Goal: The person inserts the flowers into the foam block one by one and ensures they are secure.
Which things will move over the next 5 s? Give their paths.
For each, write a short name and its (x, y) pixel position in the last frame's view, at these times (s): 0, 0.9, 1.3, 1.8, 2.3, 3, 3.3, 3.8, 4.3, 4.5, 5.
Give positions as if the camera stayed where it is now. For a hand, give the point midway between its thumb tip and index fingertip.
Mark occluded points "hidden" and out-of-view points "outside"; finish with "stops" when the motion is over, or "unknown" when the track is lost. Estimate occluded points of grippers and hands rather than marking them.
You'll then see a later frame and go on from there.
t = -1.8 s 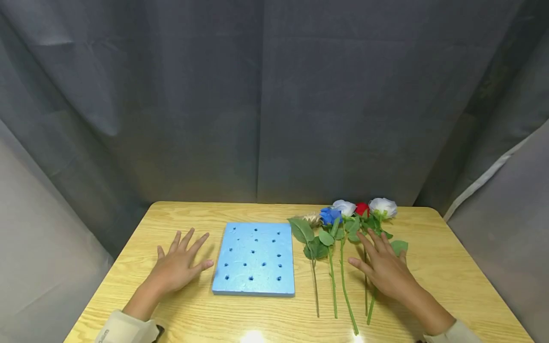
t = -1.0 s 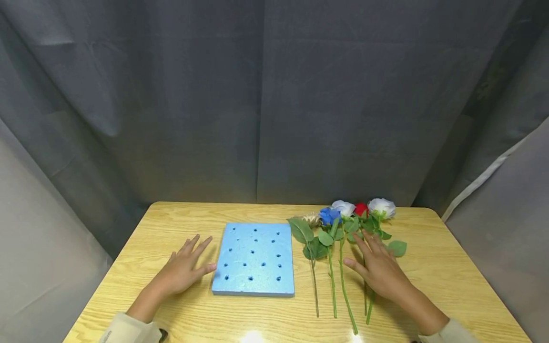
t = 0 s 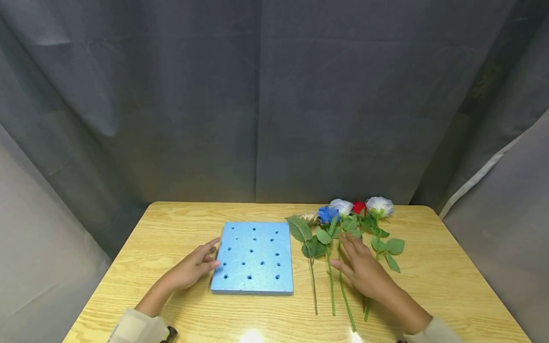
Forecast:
cream artificial sunflower: (309, 249) (309, 249) (309, 249) (309, 249) (309, 249) (309, 248) (309, 248) (309, 246) (310, 242) (309, 241) (310, 227)
right hand: (341, 244) (327, 248) (323, 251) (320, 256) (318, 262) (316, 266) (318, 265) (319, 263) (319, 260) (319, 260) (318, 252)

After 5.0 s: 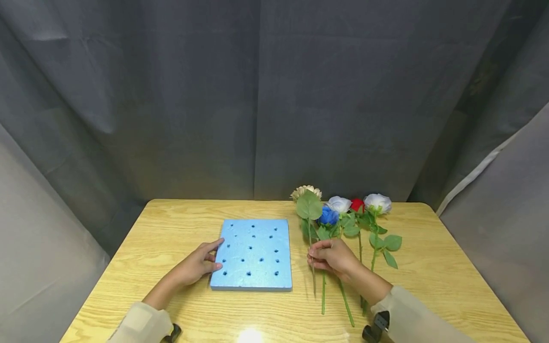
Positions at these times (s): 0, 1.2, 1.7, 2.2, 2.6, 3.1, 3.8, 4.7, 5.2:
cream artificial sunflower: (309, 224) (278, 195) (268, 189) (259, 182) (247, 181) (238, 184) (233, 190) (230, 194) (228, 197)
right hand: (316, 249) (285, 225) (273, 219) (262, 209) (251, 205) (245, 207) (241, 212) (240, 216) (239, 219)

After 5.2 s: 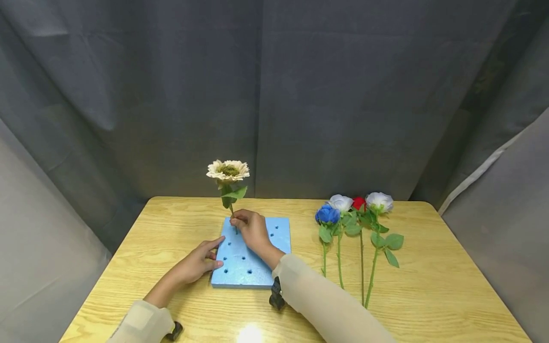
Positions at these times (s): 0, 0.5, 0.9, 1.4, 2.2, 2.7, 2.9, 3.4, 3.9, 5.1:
right hand: (240, 217) (240, 217) (241, 216) (249, 215) (266, 224) (275, 232) (279, 233) (296, 240) (317, 245) (333, 251)

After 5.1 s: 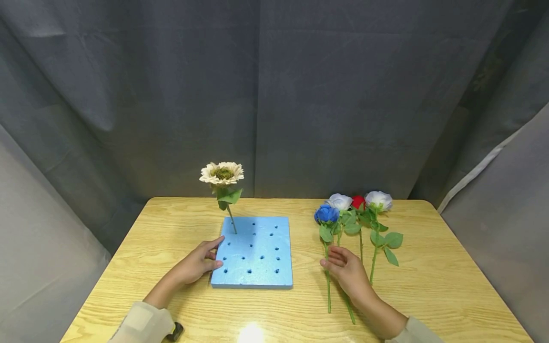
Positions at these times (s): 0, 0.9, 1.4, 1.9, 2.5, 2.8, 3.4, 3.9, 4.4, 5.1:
blue artificial rose: (327, 243) (324, 244) (322, 244) (320, 242) (321, 241) (320, 239) (319, 236) (315, 228) (303, 213) (286, 193)
right hand: (332, 251) (331, 247) (332, 245) (331, 245) (329, 245) (326, 248) (326, 244) (321, 238) (309, 228) (290, 213)

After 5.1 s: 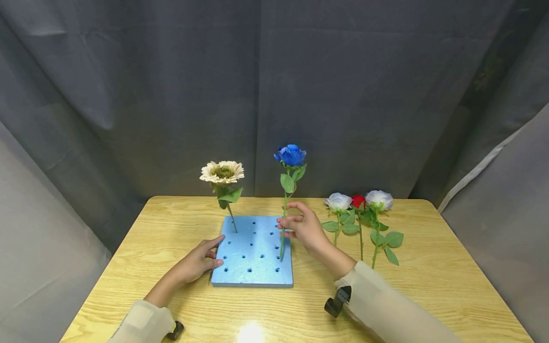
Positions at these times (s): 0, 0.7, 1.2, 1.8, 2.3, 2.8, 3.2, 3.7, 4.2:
blue artificial rose: (287, 192) (269, 179) (263, 181) (261, 182) (257, 184) (255, 189) stops
right hand: (290, 213) (272, 199) (266, 203) (263, 204) (261, 206) (259, 210) (259, 212) stops

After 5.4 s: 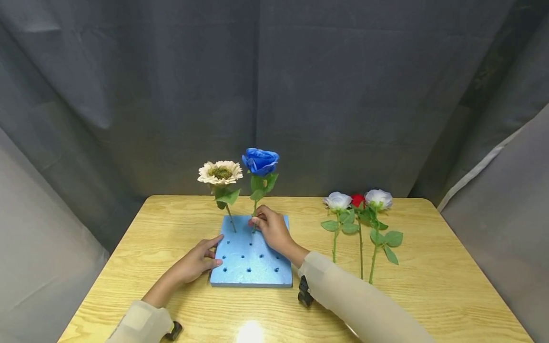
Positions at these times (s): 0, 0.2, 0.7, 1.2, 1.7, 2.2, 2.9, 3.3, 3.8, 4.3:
right hand: (261, 217) (261, 216) (267, 214) (278, 215) (294, 223) (314, 230) (338, 241) (341, 250) (340, 263) (339, 265)

